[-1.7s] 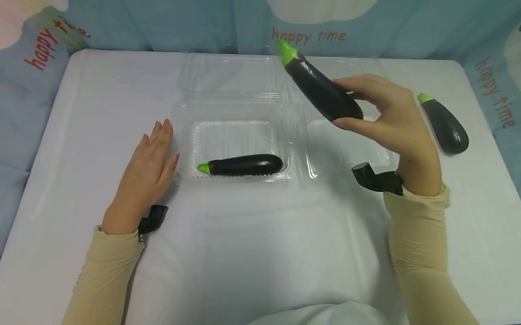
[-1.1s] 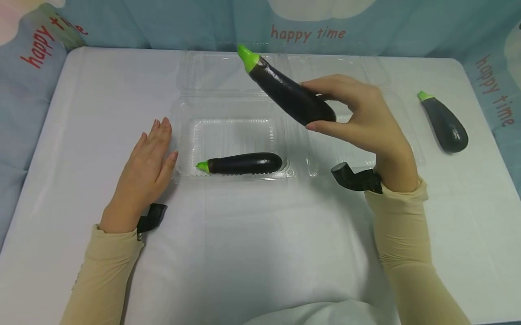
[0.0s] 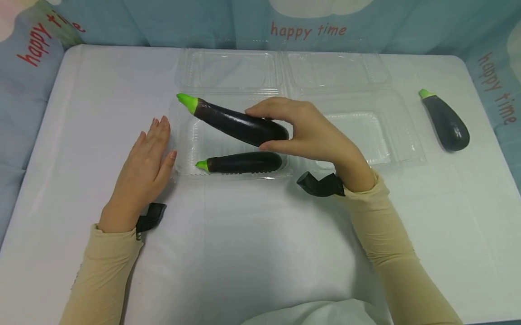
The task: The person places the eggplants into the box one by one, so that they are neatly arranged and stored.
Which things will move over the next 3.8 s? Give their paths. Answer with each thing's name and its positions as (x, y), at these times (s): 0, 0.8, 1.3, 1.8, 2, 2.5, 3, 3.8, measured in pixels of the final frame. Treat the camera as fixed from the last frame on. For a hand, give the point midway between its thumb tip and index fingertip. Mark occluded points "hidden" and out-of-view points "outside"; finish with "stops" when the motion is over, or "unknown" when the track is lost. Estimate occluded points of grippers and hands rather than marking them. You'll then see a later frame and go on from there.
dark purple eggplant with green stem: (234, 124) (233, 141) (232, 138) (235, 138) stops
right hand: (249, 132) (244, 144) (243, 139) (244, 139) (245, 139) (248, 136) (251, 131) unknown

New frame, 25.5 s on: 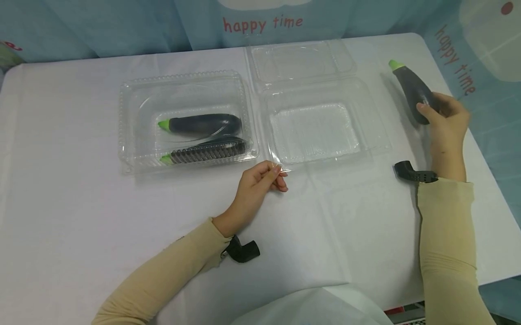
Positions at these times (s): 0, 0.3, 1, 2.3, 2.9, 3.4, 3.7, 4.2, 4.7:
dark purple eggplant with green stem: hidden (416, 90) (412, 83) (384, 84) (363, 93) (344, 108) (333, 117) (326, 130) (322, 137)

